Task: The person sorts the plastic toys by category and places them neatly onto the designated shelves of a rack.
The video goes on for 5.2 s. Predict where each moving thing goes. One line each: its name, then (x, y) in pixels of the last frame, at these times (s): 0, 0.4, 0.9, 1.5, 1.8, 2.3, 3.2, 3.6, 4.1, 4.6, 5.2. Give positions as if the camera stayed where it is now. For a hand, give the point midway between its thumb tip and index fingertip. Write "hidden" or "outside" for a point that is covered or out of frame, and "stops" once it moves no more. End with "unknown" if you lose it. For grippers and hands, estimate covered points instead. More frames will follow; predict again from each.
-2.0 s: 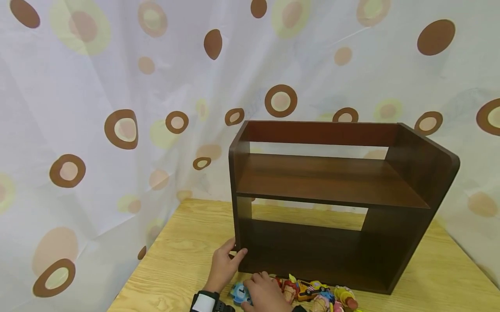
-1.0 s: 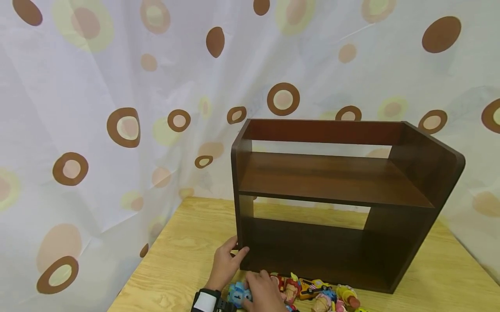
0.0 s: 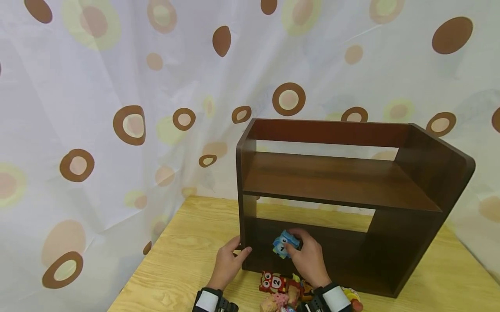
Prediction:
blue owl toy: (285, 244) (271, 247) (261, 248) (258, 249) stops
right hand: (290, 234) (276, 237) (265, 240) (264, 241) (262, 241) (272, 233) (272, 274) (274, 273) (275, 281) (275, 284) (272, 278)

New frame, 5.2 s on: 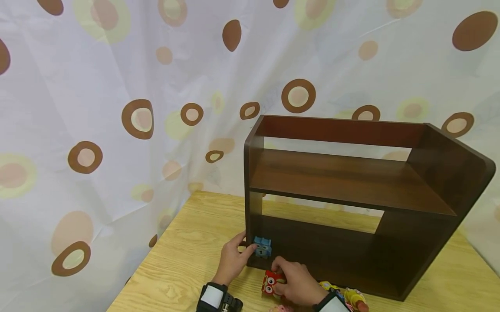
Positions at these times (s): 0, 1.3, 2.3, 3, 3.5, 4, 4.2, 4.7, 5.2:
red owl toy: (273, 284) (287, 249) (281, 250) stops
right hand: (277, 276) (291, 241) (286, 244) (295, 236) (319, 230) (332, 245) (324, 261) (316, 280) (317, 286)

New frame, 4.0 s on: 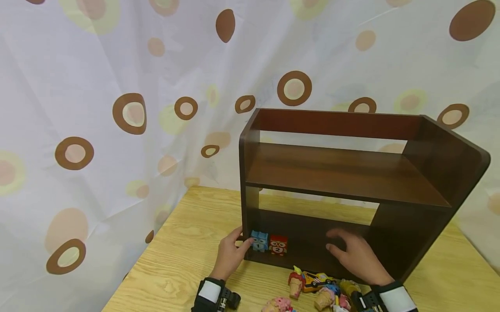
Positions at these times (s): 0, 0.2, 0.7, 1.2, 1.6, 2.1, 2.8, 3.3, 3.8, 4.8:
yellow toy crane truck: (316, 282) (316, 282) (310, 282) (309, 282) (310, 282) (310, 281) (316, 261) (316, 238) (304, 242) (293, 250)
right hand: (328, 238) (320, 253) (313, 272) (314, 277) (316, 279) (319, 276) (319, 258) (321, 233) (309, 240) (298, 247)

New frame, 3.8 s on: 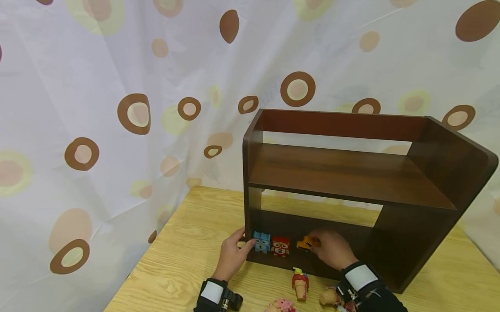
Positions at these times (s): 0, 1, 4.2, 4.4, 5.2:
yellow toy crane truck: (307, 244) (296, 251) (305, 254) stops
right hand: (313, 242) (301, 248) unknown

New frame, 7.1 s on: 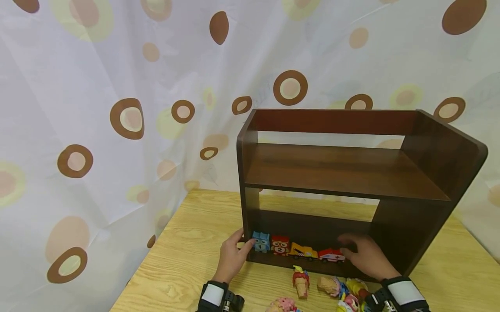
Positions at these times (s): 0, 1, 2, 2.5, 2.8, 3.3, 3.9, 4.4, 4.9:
yellow and blue toy car: (372, 308) (372, 308) hidden hidden hidden (386, 275) (374, 244) (369, 236) (363, 247)
right hand: (340, 242) (372, 279) unknown

